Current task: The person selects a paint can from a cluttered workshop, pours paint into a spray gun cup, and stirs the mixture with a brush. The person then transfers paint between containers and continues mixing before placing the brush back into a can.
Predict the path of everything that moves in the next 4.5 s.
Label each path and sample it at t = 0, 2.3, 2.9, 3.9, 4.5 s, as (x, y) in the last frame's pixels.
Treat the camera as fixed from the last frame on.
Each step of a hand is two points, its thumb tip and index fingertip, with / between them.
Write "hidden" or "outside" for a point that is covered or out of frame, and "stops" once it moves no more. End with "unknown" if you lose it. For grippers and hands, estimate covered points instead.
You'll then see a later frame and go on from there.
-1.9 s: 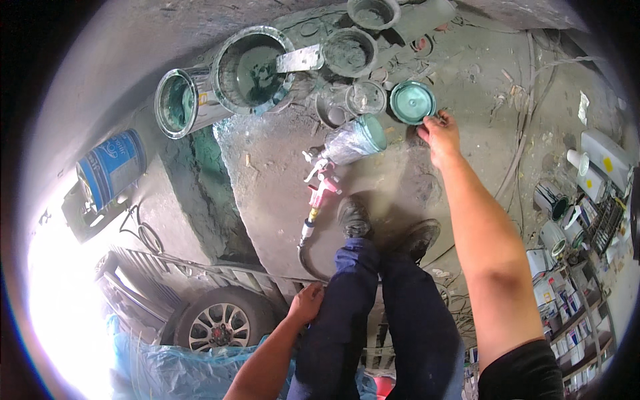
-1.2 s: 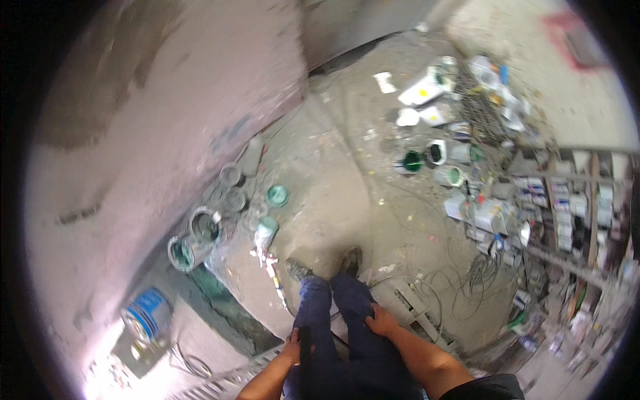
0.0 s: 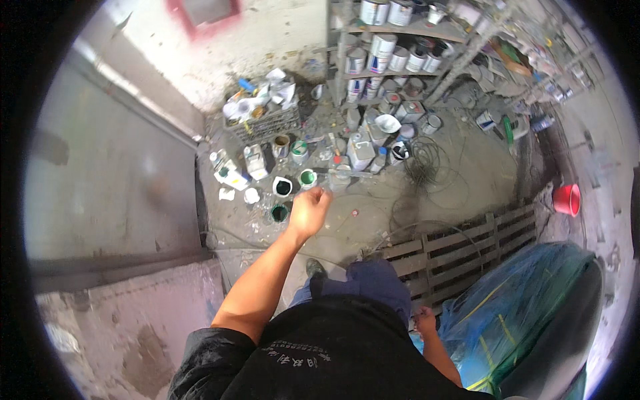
clear plastic mixing cup: hidden hidden hidden (508, 10) (535, 21)
left hand: (329, 192)/(321, 204) (436, 183)/(429, 186) (462, 96)/(457, 98) (510, 20)/(499, 4) (535, 26)/(531, 9)
right hand: (415, 313)/(416, 308) (496, 213)/(495, 210) (508, 180)/(506, 180) (516, 169)/(515, 171) (557, 56)/(559, 51)

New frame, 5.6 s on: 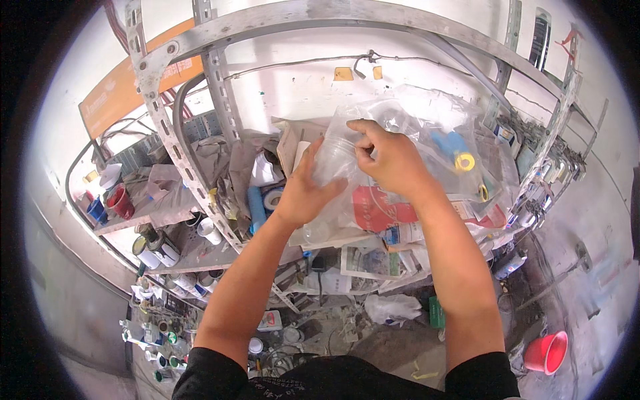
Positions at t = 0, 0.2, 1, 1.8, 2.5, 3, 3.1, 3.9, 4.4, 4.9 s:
crumpled clear plastic bag: (392, 308) (392, 308) (392, 308) (379, 310) (398, 164) (386, 135) (386, 135) (386, 135) (386, 135) hidden
clear plastic mixing cup: (342, 155) (365, 125) (384, 339) outside (403, 368) (395, 352) (379, 341) (290, 399) outside outside
left hand: (345, 184)/(322, 143) (342, 184)/(318, 145) (369, 351)/(379, 311) (374, 310)/(371, 303) (374, 138)/(376, 140) (362, 246)/(367, 228) (359, 325)/(362, 287) outside/(275, 392) outside outside
right hand: (362, 154)/(354, 128) (393, 116)/(392, 92) (396, 350)/(407, 334) outside (416, 374)/(424, 367) (409, 362)/(418, 352) (396, 353)/(404, 341) (295, 399)/(288, 386) outside/(219, 399) outside/(186, 394)

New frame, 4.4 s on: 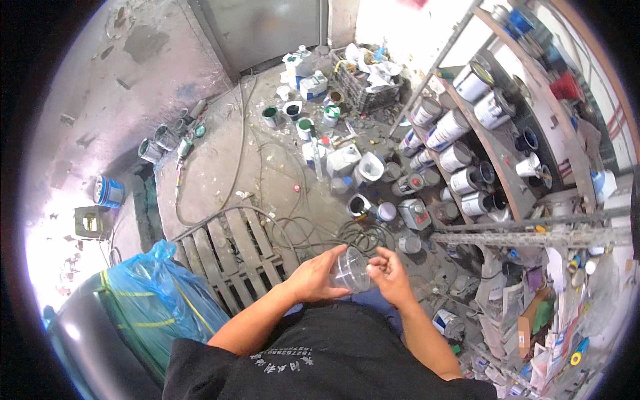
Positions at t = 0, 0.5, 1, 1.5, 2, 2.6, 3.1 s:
clear plastic mixing cup: (353, 270) (311, 203) (316, 150) (306, 135) (268, 128) (258, 148) (239, 147)
clear plastic mixing cup: hidden (295, 205) (278, 149) (262, 114) (250, 128) (249, 155) (234, 159)
left hand: (347, 294)/(343, 245) (293, 226)/(288, 181) (273, 162)/(276, 135) (250, 121)/(271, 106) (239, 130)/(259, 123) (241, 158)/(254, 150) (227, 163)/(237, 151)
right hand: (369, 269)/(378, 249) (330, 201)/(334, 190) (337, 148)/(343, 143) (314, 134)/(328, 134) (281, 138)/(290, 140) (323, 184)/(319, 186) (320, 179)/(320, 182)

